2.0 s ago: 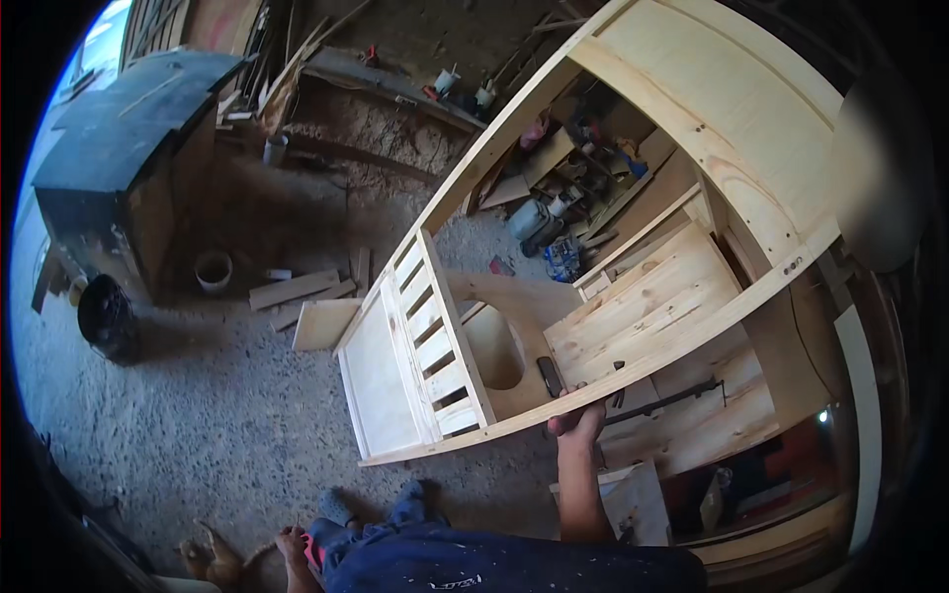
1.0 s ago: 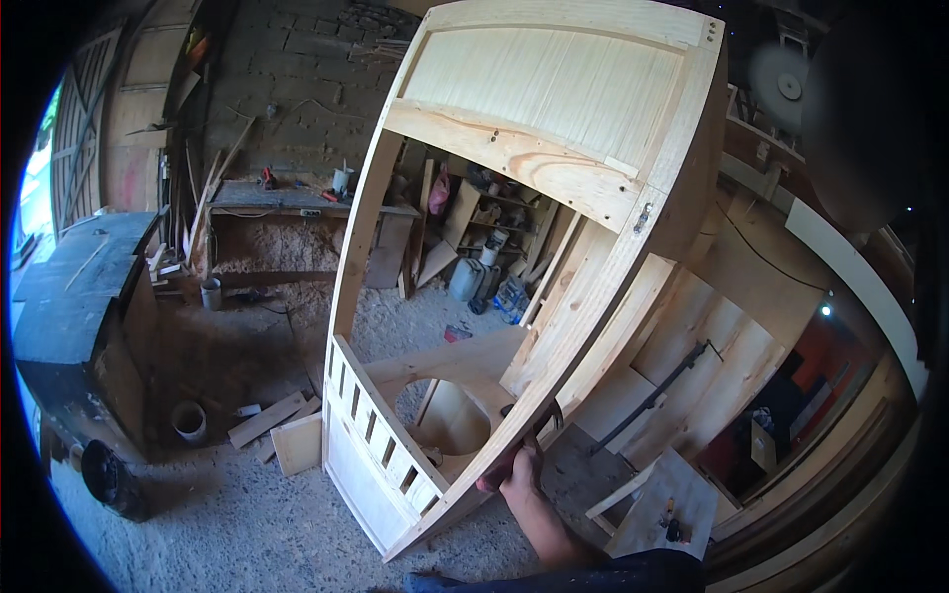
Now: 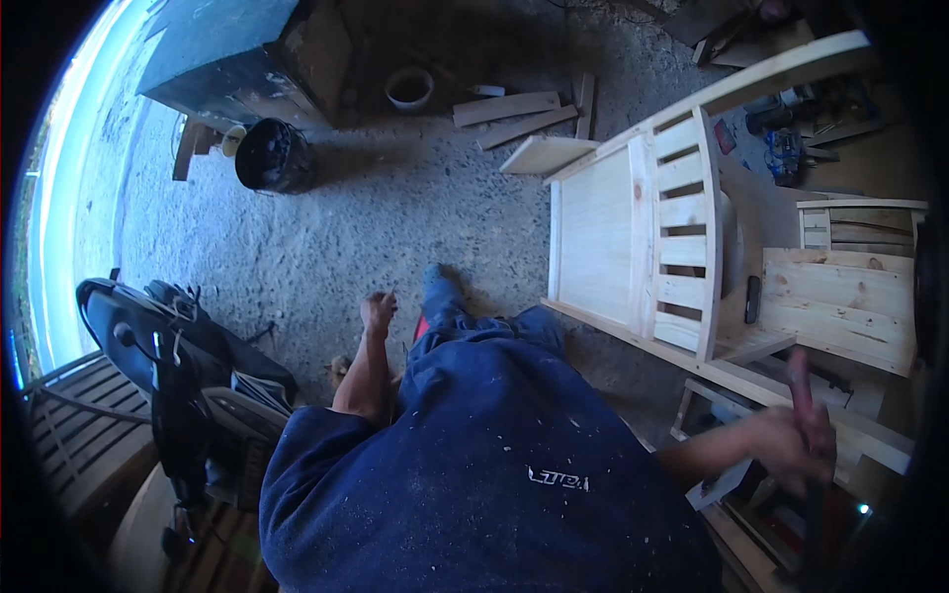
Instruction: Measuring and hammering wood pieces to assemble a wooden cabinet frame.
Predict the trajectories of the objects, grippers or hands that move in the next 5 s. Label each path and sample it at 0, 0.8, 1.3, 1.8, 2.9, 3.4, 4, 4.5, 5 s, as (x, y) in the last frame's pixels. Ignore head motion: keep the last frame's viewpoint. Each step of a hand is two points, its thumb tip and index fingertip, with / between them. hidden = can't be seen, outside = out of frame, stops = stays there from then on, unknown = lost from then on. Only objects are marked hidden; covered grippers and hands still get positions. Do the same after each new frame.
claw hammer with red grip: (811, 452) (503, 20) outside outside outside outside outside hidden hidden
left hand: (392, 297)/(392, 299) (462, 54)/(466, 59) outside outside outside outside outside outside outside
right hand: (829, 472)/(822, 440) (483, 28)/(488, 37) outside outside outside outside outside outside outside

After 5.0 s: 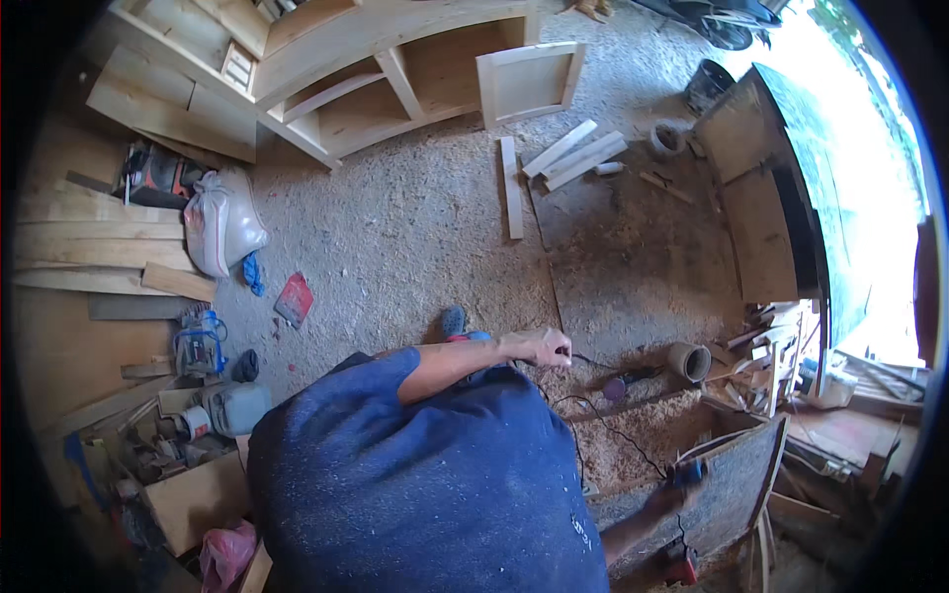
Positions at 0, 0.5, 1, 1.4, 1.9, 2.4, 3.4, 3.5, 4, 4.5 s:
blue tape measure: (688, 474) (438, 234) (431, 91) (345, 28) (279, 89) (269, 94) (267, 94) (267, 94) hidden hidden
left hand: (568, 364)/(566, 359) (438, 243)/(446, 234) (319, 179)/(321, 176) (319, 190)/(315, 190) (369, 180)/(368, 177) (360, 189)/(358, 187) (359, 187)/(358, 185) (359, 187)/(358, 185) (360, 187)/(359, 182) (366, 192)/(366, 185)
right hand: (701, 481)/(705, 465) (424, 238)/(445, 204) (435, 104)/(431, 102) (323, 43)/(321, 42) (281, 102)/(280, 103) (272, 107)/(271, 107) stops

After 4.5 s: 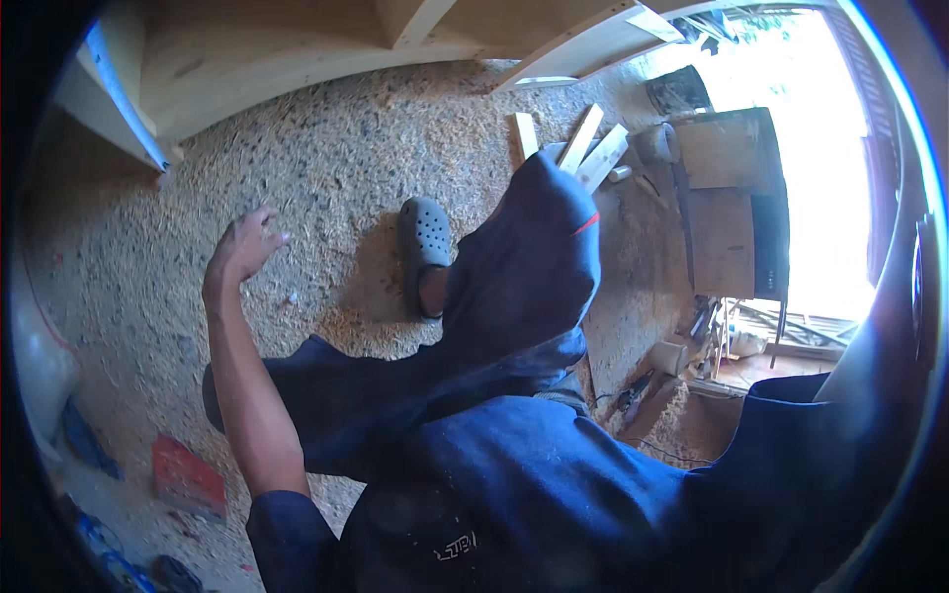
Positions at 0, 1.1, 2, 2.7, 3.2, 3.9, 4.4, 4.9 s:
blue tape measure: hidden hidden (243, 343) (258, 300) (232, 351) (242, 322) (250, 339) (301, 261)
long pale wooden plank: (526, 138) (526, 138) (535, 188) (408, 66) outside outside (442, 162) (420, 186)
left hand: (281, 238)/(269, 212) (277, 232)/(263, 219) (157, 416)/(164, 383) (158, 359)/(176, 323) (154, 414)/(163, 388) (150, 388)/(163, 357) (159, 408)/(168, 376) (188, 294)/(210, 234)

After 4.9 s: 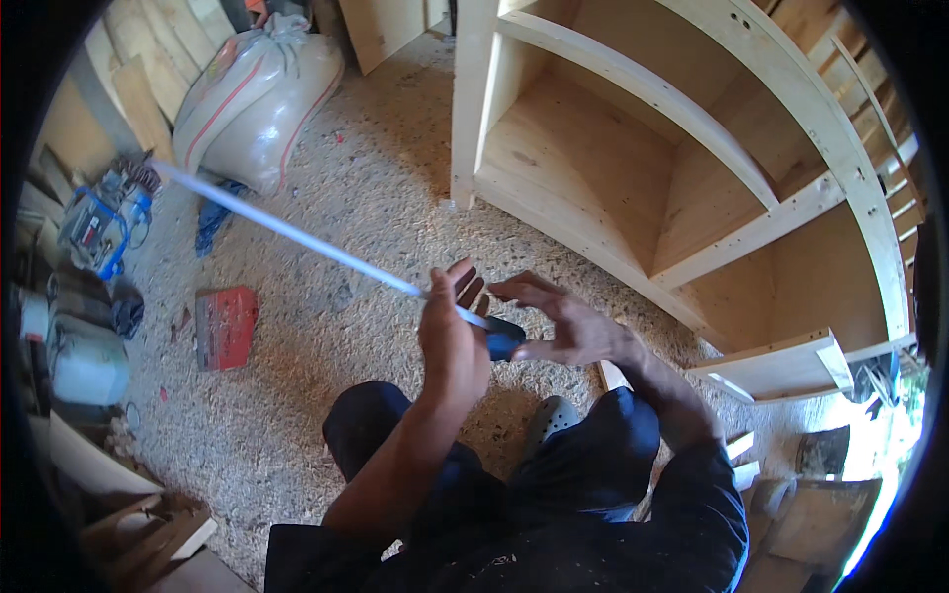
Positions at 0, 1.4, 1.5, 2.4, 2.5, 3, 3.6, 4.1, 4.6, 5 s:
blue tape measure: (501, 339) outside outside (533, 5) stops
left hand: (430, 268)/(468, 263) (525, 268)/(538, 276) (522, 270)/(535, 276) (501, 265)/(515, 272) stops
right hand: (520, 356)/(502, 297) (570, 1)/outside (561, 7)/(560, 4) (525, 11)/(522, 6) (524, 14)/(520, 9) (521, 11)/(516, 8) (520, 11)/(520, 8) (529, 6)/(524, 4) (526, 8)/(525, 4) (522, 11)/(522, 8)

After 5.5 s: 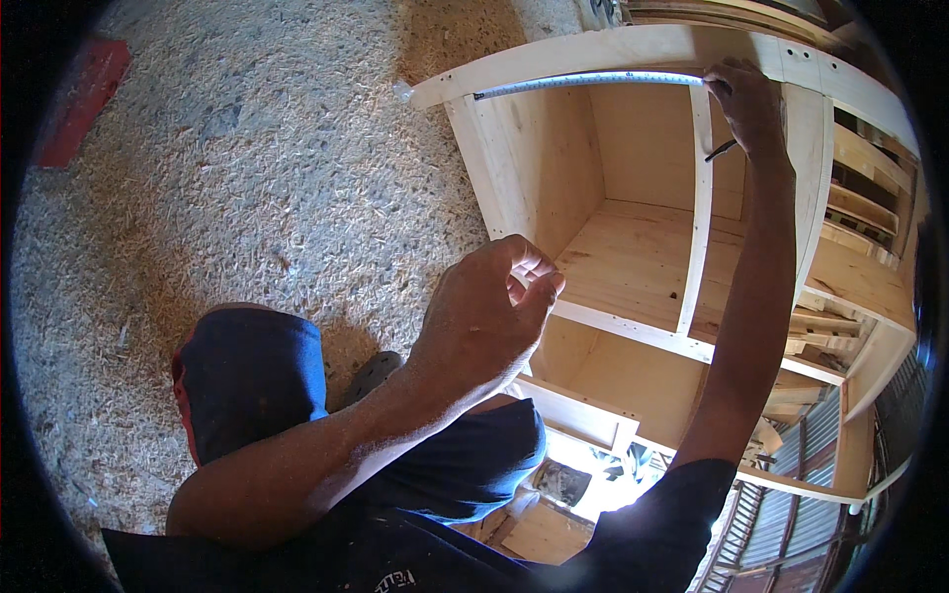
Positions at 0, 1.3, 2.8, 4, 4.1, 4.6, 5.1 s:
blue tape measure: (718, 83) (719, 83) (749, 188) (697, 327) stops
left hand: (555, 280)/(539, 276) (556, 280)/(541, 277) (559, 299)/(541, 292) (560, 320)/(546, 301) (553, 320)/(545, 298) (550, 319)/(543, 296) (548, 318)/(537, 291)
right hand: (712, 81)/(712, 74) (710, 80)/(711, 75) (740, 184)/(743, 181) (692, 324)/(695, 321) stops

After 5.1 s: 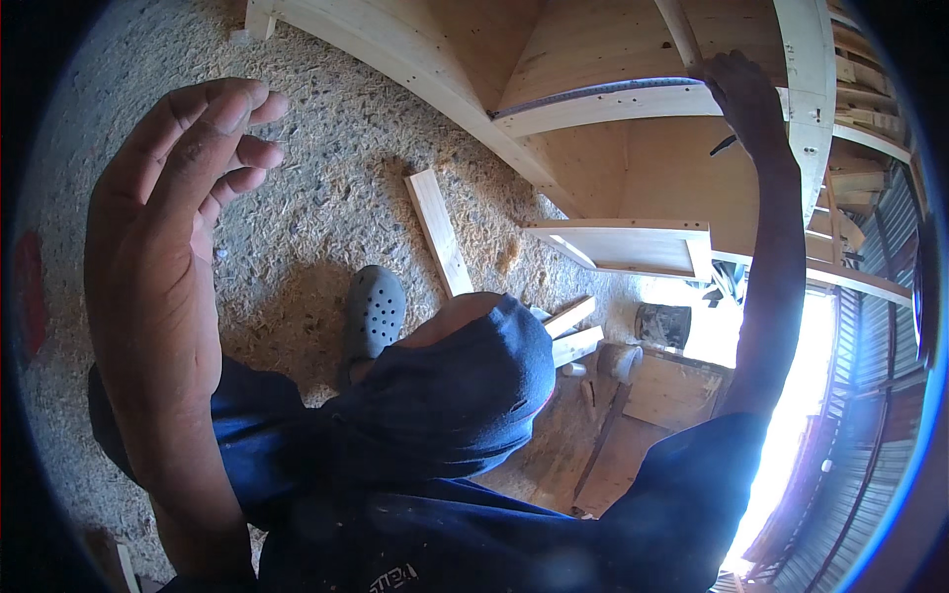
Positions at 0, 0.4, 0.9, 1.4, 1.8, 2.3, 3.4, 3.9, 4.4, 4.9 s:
blue tape measure: (718, 79) (718, 79) (716, 79) (719, 78) (727, 72) hidden hidden hidden outside outside
left hand: (221, 117)/(256, 93) (245, 120)/(270, 92) (245, 117)/(274, 91) (237, 114)/(272, 88) (287, 111)/(308, 117) (279, 107)/(283, 119) (249, 120)/(254, 126) (239, 112)/(246, 122) (178, 178)/(210, 176) unknown

